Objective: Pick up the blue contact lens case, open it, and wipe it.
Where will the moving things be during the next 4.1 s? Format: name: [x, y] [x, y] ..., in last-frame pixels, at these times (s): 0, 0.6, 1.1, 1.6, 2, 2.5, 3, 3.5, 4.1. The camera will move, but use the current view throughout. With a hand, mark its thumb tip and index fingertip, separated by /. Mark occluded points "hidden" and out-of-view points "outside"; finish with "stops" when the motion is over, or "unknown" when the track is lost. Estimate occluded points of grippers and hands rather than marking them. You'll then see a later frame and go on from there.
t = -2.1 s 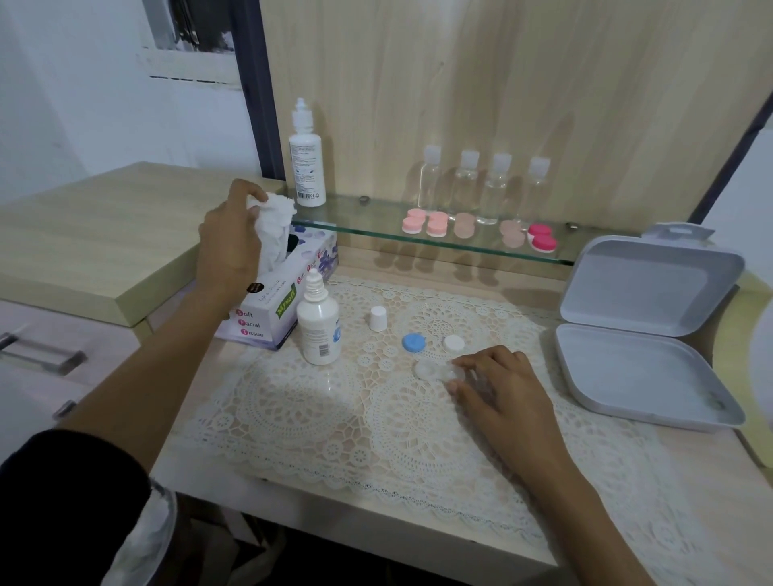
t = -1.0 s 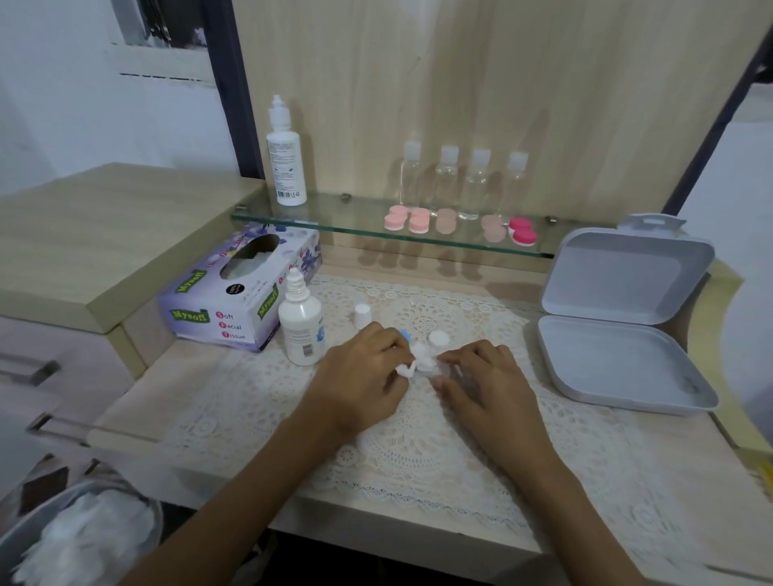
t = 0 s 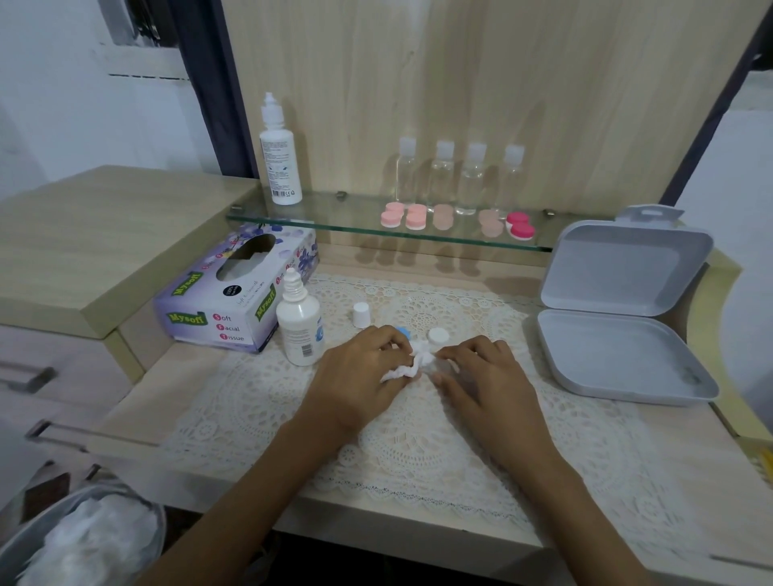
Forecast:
white tissue: [413, 364] [415, 358] [413, 361] [384, 357] [401, 368] [395, 368] [388, 379] [391, 381] [411, 398]
clear contact lens case base: [441, 365] [441, 365] [439, 365] [428, 367] [438, 361] [433, 362] [434, 363] [423, 358] hidden
left hand: [418, 372]/[410, 365] [418, 373]/[407, 361] [422, 374]/[407, 362] [393, 337]/[388, 351] [411, 374]/[419, 348] [408, 371]/[409, 354] [404, 345]/[406, 359] [406, 355]/[413, 350] [407, 381]/[425, 376]
right hand: [437, 369]/[438, 351] [438, 371]/[438, 353] [437, 372]/[436, 354] [446, 375]/[439, 357] [443, 366]/[435, 342] [442, 368]/[435, 346] [439, 374]/[445, 359] [430, 371]/[431, 362] [416, 387]/[421, 373]

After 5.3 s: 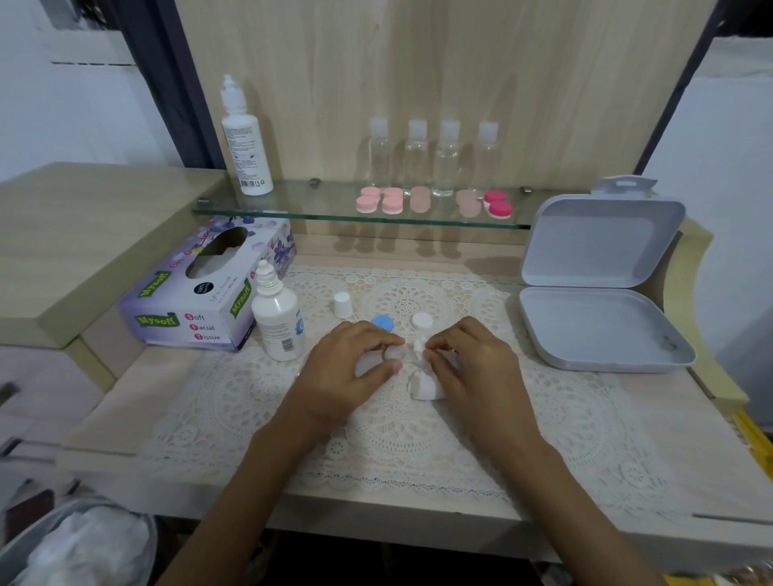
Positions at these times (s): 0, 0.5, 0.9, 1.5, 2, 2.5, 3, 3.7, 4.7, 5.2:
right hand: [430, 349]/[428, 352] [423, 355]/[420, 353] [430, 352]/[426, 354] [416, 358]/[422, 357] [417, 358]/[419, 353] [433, 348]/[422, 345] [423, 358]/[421, 357] [433, 343]/[428, 346] [431, 347]/[427, 345] [420, 359]/[420, 360]

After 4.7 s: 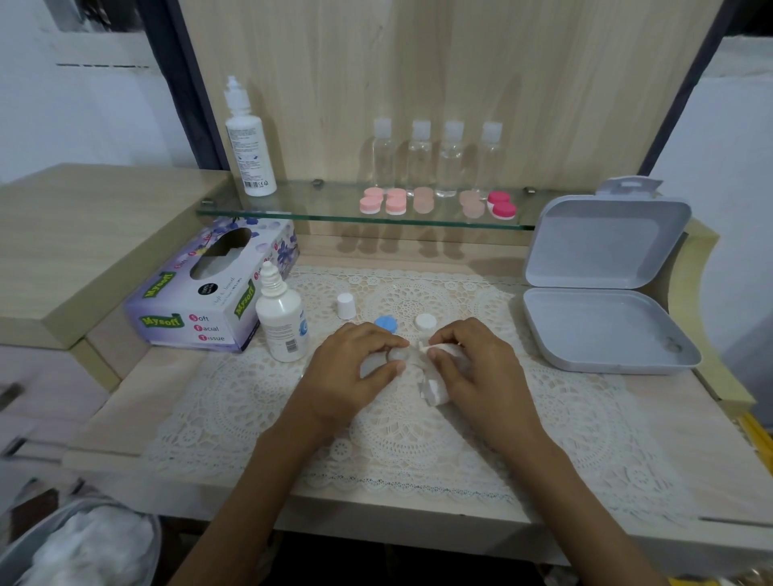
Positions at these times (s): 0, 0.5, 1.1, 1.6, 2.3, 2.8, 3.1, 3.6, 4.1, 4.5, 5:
white tissue: [436, 381] [433, 385] [443, 365] [435, 372] [426, 394] [437, 390] [442, 392] [465, 395] [444, 378] [423, 378] [204, 441]
clear contact lens case base: [406, 354] [407, 353] [416, 345] [413, 348] [417, 342] [419, 345] [416, 346] [415, 358] [406, 357] stops
left hand: [406, 359]/[409, 343] [407, 359]/[408, 342] [404, 355]/[410, 334] [404, 354]/[412, 332] [403, 348]/[407, 323] [405, 353]/[411, 328] [406, 357]/[409, 331] [408, 366]/[409, 346] [400, 360]/[407, 337] [361, 355]/[374, 341] [106, 451]/[130, 435]
right hand: [435, 348]/[431, 346] [424, 360]/[424, 361] [454, 342]/[440, 336] [445, 343]/[423, 337] [437, 335]/[407, 349] [440, 348]/[418, 337] [442, 358]/[437, 338] [446, 345]/[454, 334] [449, 344]/[451, 332] [438, 352]/[435, 328] [250, 419]/[246, 400]

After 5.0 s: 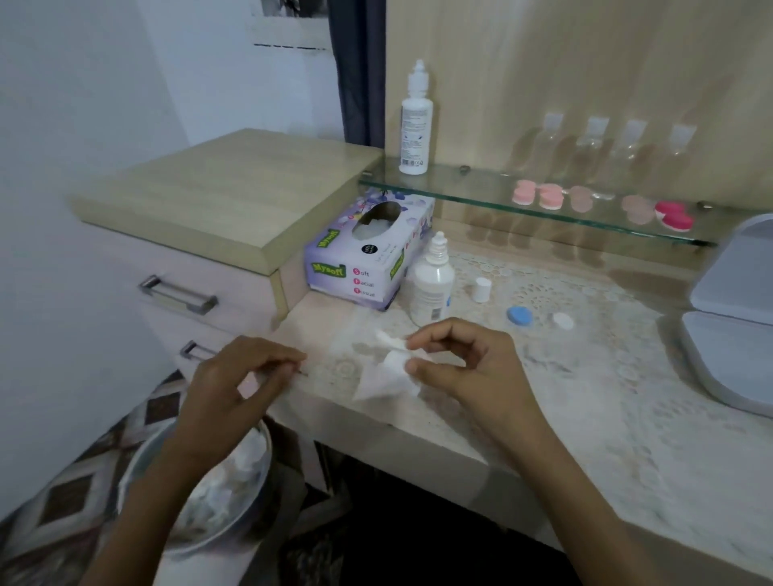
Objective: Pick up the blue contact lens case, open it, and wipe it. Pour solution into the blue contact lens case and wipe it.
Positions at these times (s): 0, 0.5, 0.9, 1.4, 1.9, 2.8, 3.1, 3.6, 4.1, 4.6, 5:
white tissue: [390, 371] [172, 432] [191, 486] [165, 490] hidden hidden hidden hidden hidden hidden hidden
clear contact lens case base: [531, 349] [531, 349] [531, 349] [531, 349] [531, 349] [531, 349] [546, 353] stops
small white solution bottle: [431, 285] [431, 285] [431, 285] [431, 285] [431, 285] [431, 285] [439, 286] [474, 328] [479, 322] stops
left hand: [290, 363]/[302, 357] [123, 436]/[142, 424] [127, 496]/[145, 479] [136, 507]/[150, 490] [154, 411]/[170, 395] [451, 304]/[421, 248] [462, 302]/[450, 266] [483, 352]/[496, 302] [482, 346]/[499, 300] stops
right hand: [407, 367]/[410, 349] [197, 400]/[179, 397] [215, 464]/[207, 456] [220, 466]/[205, 460] [182, 408]/[165, 401] [546, 352]/[541, 327] [547, 361]/[551, 340] stops

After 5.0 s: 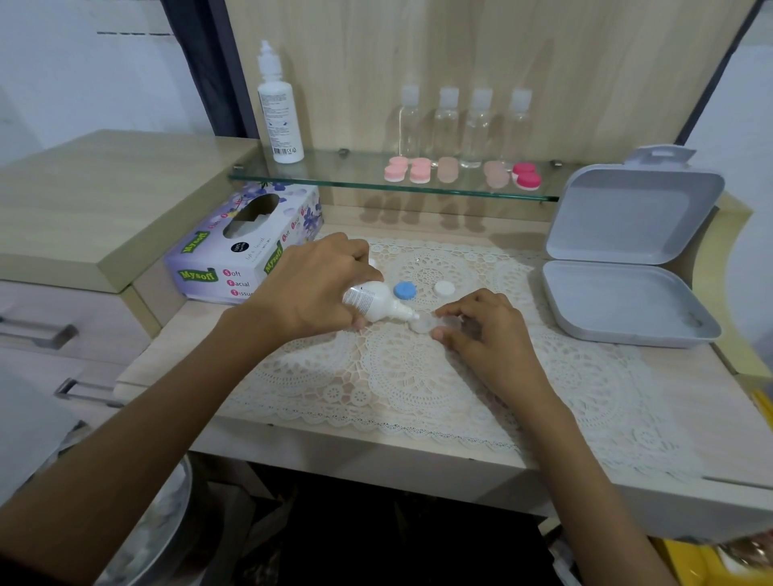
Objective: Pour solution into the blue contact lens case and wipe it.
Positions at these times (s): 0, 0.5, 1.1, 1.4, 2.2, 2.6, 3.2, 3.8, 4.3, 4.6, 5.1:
small white solution bottle: [368, 300] [368, 300] [384, 294] [402, 298] [406, 300] [406, 301] [356, 276] [314, 274] stops
blue lens case cap: [405, 290] [405, 290] [405, 290] [405, 290] [405, 290] [405, 290] [405, 290] [405, 290] [405, 290] [410, 294] [420, 303]
left hand: [366, 324]/[382, 283] [367, 324]/[381, 284] [382, 316]/[398, 269] [395, 314]/[415, 272] [398, 313]/[415, 279] [398, 310]/[413, 279] [375, 296]/[357, 255] [333, 286]/[308, 255] [385, 302]/[408, 274] [389, 305]/[418, 271] [429, 306]/[434, 289]
right hand: [431, 328]/[435, 307] [431, 327]/[434, 307] [429, 329]/[441, 291] [428, 329]/[442, 285] [429, 328]/[442, 290] [430, 328]/[441, 291] [431, 328]/[441, 296] [431, 330]/[437, 310] stops

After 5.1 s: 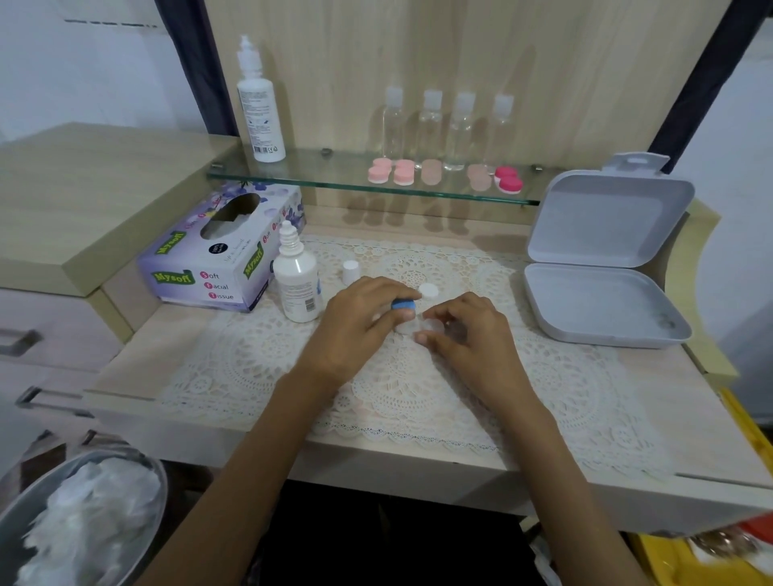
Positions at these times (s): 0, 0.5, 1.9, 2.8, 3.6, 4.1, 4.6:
blue lens case cap: [403, 306] [406, 319] stops
left hand: [413, 308]/[417, 292] [416, 325]/[421, 297] [407, 326]/[415, 309] [400, 327]/[420, 312] [399, 325]/[421, 291] [399, 322]/[421, 304] [399, 321]/[420, 305]

